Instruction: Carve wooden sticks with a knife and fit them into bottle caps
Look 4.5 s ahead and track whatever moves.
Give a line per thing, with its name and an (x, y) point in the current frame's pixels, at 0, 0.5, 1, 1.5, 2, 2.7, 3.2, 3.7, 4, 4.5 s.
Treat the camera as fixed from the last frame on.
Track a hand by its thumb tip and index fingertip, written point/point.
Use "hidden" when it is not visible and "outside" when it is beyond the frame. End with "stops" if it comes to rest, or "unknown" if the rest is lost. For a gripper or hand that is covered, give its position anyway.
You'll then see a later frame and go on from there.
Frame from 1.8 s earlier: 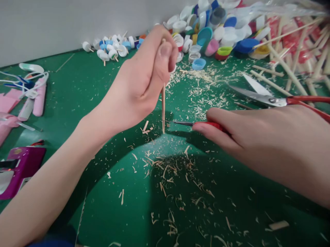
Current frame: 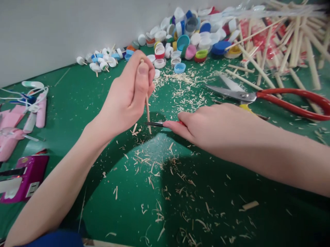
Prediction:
sharpened wooden stick: (147, 102) (141, 100) (136, 97) (134, 98) (139, 98) (134, 99) (136, 102) (144, 101) (137, 100) (143, 103)
red utility knife: (181, 124) (184, 127) (183, 125) (188, 121) (186, 124) (186, 126) (185, 122) (182, 127) (185, 131) (182, 131)
left hand: (144, 63)/(148, 83) (134, 69)/(145, 85) (126, 65)/(139, 84) (125, 66)/(139, 83) (138, 66)/(149, 85) (128, 71)/(141, 85) (101, 73)/(146, 82) (138, 69)/(148, 86) (129, 66)/(138, 85) (142, 66)/(151, 90)
right hand: (165, 123)/(191, 131) (176, 131)/(191, 133) (168, 128)/(191, 130) (165, 121)/(188, 125) (166, 123)/(190, 130) (168, 126)/(189, 128) (169, 123)/(193, 127) (167, 131)/(187, 134) (172, 132)/(184, 130) (171, 133)/(191, 137)

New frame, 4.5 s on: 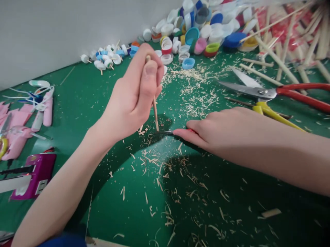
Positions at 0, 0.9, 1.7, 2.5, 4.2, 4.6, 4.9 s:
sharpened wooden stick: (154, 102) (156, 101) (155, 114) (150, 102) (153, 99) (151, 97) (152, 101)
red utility knife: (191, 131) (195, 126) (195, 130) (199, 125) (190, 126) (187, 129) (186, 130)
left hand: (155, 60)/(163, 87) (167, 39)/(157, 101) unknown
right hand: (180, 133)/(200, 138) (182, 132)/(203, 137) (188, 133)/(195, 136) (188, 131)/(193, 123) (185, 135)/(194, 137) (183, 137)/(194, 138) (189, 135)/(200, 138)

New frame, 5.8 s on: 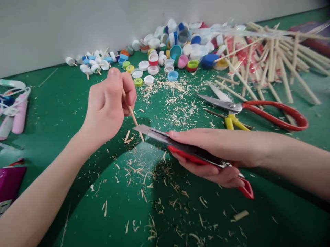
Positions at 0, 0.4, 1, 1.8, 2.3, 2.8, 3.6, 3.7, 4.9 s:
red utility knife: (196, 155) (199, 144) (196, 142) (188, 131) (166, 128) (167, 142) (169, 136) stops
left hand: (122, 64)/(131, 107) (113, 65)/(130, 107) (109, 63)/(128, 106) (116, 63)/(128, 105) (122, 62)/(129, 104) (121, 70)/(130, 108) (124, 73)/(133, 107) (125, 74)/(132, 107) (128, 68)/(132, 107)
right hand: (164, 134)/(196, 162) (174, 131)/(194, 146) (191, 176)/(194, 150) (170, 138)/(176, 140) (166, 132)/(172, 131) (171, 145)/(178, 142) (170, 142)/(178, 141) (171, 142)/(179, 142) (173, 145)/(177, 143)

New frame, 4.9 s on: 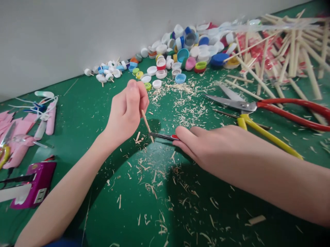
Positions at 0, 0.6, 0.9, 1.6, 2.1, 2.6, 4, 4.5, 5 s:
sharpened wooden stick: (144, 115) (143, 115) (141, 114) (140, 119) (140, 118) (141, 118) (142, 122) (143, 124) (144, 124)
red utility knife: (176, 138) (173, 140) (174, 135) (176, 142) (176, 145) (177, 134) (175, 142) (174, 146) (174, 131)
left hand: (140, 80)/(142, 111) (140, 77)/(144, 111) (139, 72)/(140, 111) (136, 69)/(139, 112) (141, 76)/(140, 113) (145, 71)/(141, 112) (146, 86)/(145, 114) (150, 75)/(146, 113) (140, 75)/(144, 112)
right hand: (181, 145)/(186, 144) (176, 145)/(184, 144) (176, 139)/(183, 136) (177, 146)/(187, 144) (179, 148)/(190, 147) (179, 144)/(190, 143) (185, 146)/(187, 148) (182, 145)/(186, 146) (172, 139)/(189, 139)

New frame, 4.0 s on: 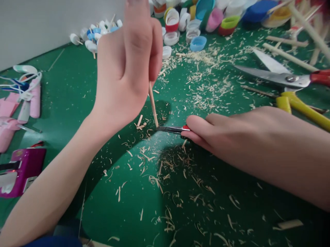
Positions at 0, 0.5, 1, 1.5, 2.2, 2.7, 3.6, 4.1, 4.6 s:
sharpened wooden stick: (151, 91) (151, 99) (151, 101) (150, 107) (141, 87) (136, 81) hidden (297, 44) outside
red utility knife: (186, 129) (185, 133) (189, 115) (186, 129) (186, 129) (203, 122) (250, 154) stops
right hand: (202, 133)/(203, 136) (200, 133)/(203, 134) (190, 124)/(210, 124) (194, 136)/(201, 136) (196, 135)/(202, 136) (204, 134)/(216, 130) outside/(286, 136) outside/(295, 117) unknown

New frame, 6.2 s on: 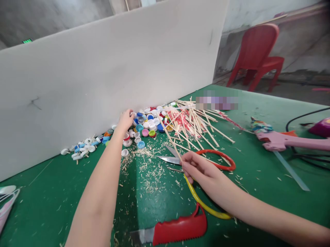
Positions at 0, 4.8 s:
sharpened wooden stick: (172, 141) (149, 188)
left hand: (136, 113)/(133, 110) (159, 162)/(157, 161)

